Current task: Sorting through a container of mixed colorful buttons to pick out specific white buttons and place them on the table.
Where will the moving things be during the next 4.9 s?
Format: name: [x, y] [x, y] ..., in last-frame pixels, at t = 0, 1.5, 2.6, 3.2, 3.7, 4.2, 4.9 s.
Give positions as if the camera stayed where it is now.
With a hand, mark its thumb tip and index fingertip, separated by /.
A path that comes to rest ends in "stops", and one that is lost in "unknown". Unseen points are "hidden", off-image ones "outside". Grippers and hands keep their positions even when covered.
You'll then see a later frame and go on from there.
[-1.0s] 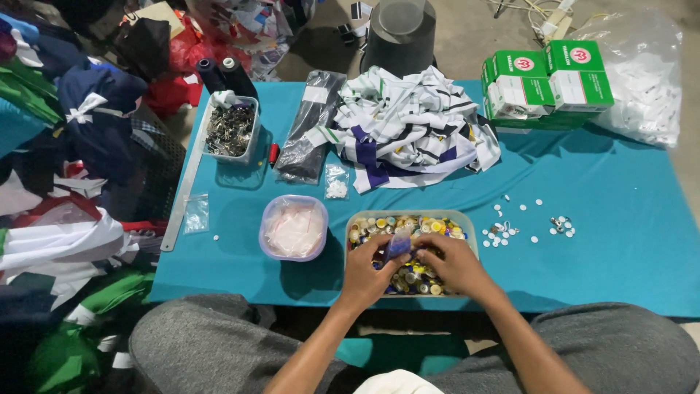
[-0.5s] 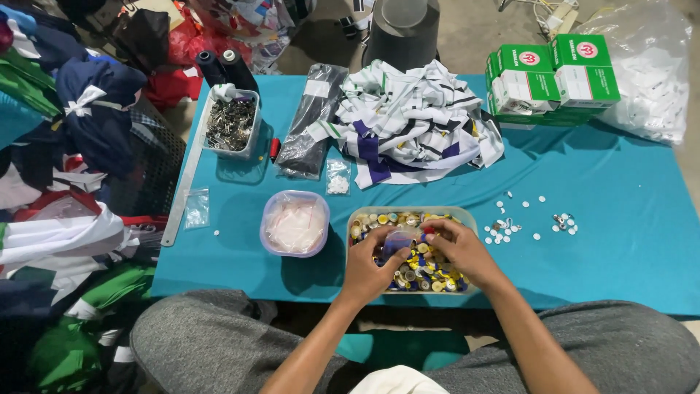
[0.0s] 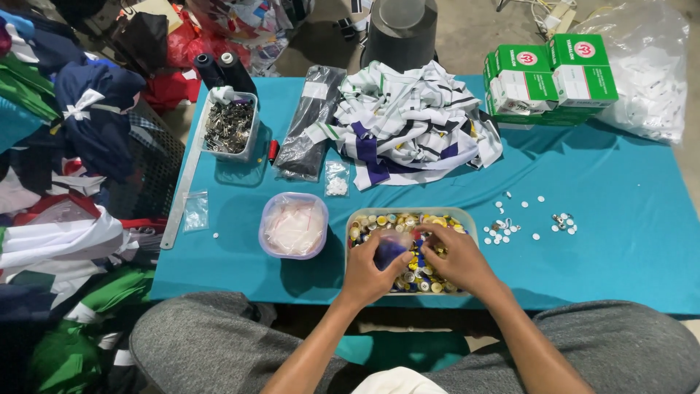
small clear bag of purple buttons: [392, 248] [402, 259] stops
left hand: [414, 253]/[405, 237] [410, 268]/[414, 247] [406, 267]/[414, 255] [420, 274]/[417, 251] [416, 277]/[411, 259] [405, 268]/[414, 250] [407, 269]/[422, 249]
right hand: [423, 250]/[413, 230] [418, 258]/[410, 252] [420, 264]/[409, 255] [425, 264]/[409, 252] [422, 260]/[413, 252] stops

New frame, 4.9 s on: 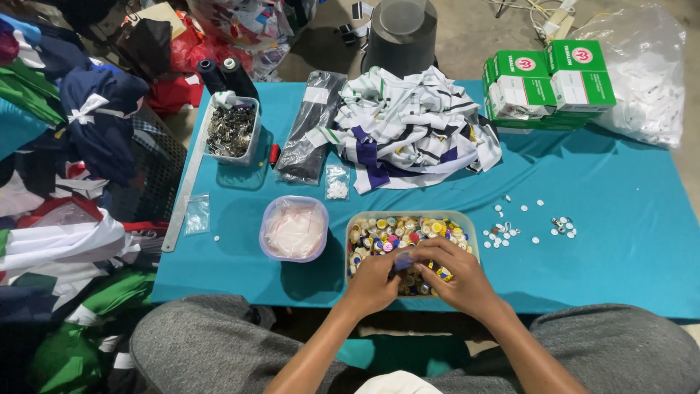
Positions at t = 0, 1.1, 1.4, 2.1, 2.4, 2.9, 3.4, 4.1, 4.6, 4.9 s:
small clear bag of purple buttons: [402, 262] [401, 264] [399, 264] [391, 255] stops
left hand: [406, 271]/[421, 252] [403, 273]/[415, 266] [405, 270]/[418, 259] [405, 258]/[408, 240] stops
right hand: [419, 264]/[407, 256] [418, 265]/[408, 255] [419, 265]/[408, 254] [423, 251]/[415, 239] [414, 270]/[409, 256] [421, 250]/[413, 243] [429, 245]/[416, 239] [423, 247]/[416, 233] [420, 254]/[413, 235] [424, 248]/[416, 233]

